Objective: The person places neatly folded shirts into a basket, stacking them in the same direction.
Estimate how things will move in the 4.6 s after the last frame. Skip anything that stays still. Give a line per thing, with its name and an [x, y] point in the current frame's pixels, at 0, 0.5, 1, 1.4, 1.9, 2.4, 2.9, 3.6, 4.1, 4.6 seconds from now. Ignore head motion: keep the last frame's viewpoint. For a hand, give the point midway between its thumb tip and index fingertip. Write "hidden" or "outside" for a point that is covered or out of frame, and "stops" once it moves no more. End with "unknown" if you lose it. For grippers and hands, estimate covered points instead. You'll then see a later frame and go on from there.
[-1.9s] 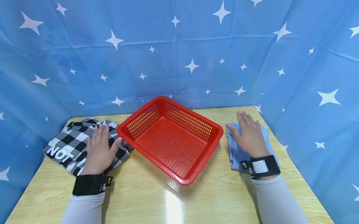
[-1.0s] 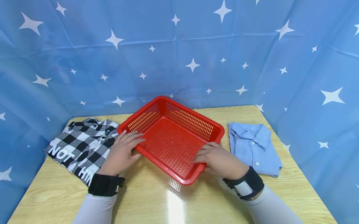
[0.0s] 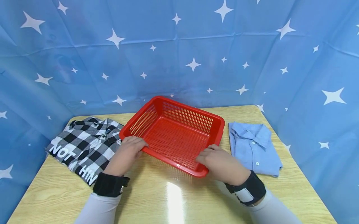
red plastic basket: [174, 136] [176, 132] [176, 125] [175, 122] [175, 120] stops
folded light blue shirt: [254, 148] [254, 148] [254, 148] [254, 148] [254, 148] [254, 148] [253, 148] [249, 154] [236, 170] [210, 179]
left hand: [146, 149] [151, 151] [148, 148] [151, 144] [152, 141] [152, 140] [154, 141] stops
right hand: [197, 168] [198, 163] [199, 150] [199, 143] [200, 139] [201, 137] [243, 145] [238, 156] [226, 175] [201, 184]

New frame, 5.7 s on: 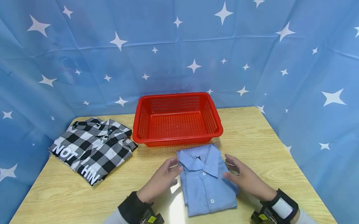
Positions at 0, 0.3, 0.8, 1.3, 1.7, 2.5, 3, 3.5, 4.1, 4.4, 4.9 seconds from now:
folded light blue shirt: [207, 180] [206, 182] [201, 183] [193, 181] [190, 151] [176, 115] [177, 120] [178, 121] stops
left hand: [180, 162] [178, 163] [181, 163] [176, 166] [170, 139] [162, 104] [163, 109] [171, 114] [170, 121] stops
right hand: [222, 163] [223, 168] [214, 168] [207, 168] [208, 141] [191, 106] [191, 113] [181, 112] [181, 119] stops

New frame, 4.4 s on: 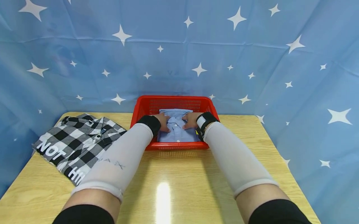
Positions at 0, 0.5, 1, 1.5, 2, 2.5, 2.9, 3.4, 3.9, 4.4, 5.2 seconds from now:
folded black-and-white checkered shirt: [81, 145] [81, 145] [81, 145] [83, 148] [84, 149] [88, 164] [100, 180] [127, 191] [157, 191] [175, 190] [178, 189]
left hand: [170, 124] [170, 122] [145, 103] [104, 133] [101, 142] [107, 156] [117, 169] [139, 179] [169, 179] [187, 178] [156, 162]
right hand: [181, 123] [182, 122] [186, 125] [195, 150] [197, 150] [196, 150] [196, 149] [196, 150] [196, 148] [196, 148] [206, 156]

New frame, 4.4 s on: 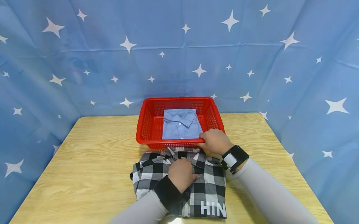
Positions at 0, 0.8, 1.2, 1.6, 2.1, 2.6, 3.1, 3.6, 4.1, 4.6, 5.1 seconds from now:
folded black-and-white checkered shirt: [181, 184] [183, 184] [182, 183] [182, 183] [181, 184] [182, 186] [185, 178] [184, 123] [181, 118] [181, 121] [181, 122]
left hand: [191, 172] [161, 157] [145, 160] [146, 163] [150, 166] [150, 174] [146, 162] [144, 115] [149, 105] [150, 111] [164, 127]
right hand: [198, 144] [208, 151] [215, 156] [214, 162] [214, 170] [212, 174] [224, 163] [216, 113] [207, 107] [206, 112] [195, 122]

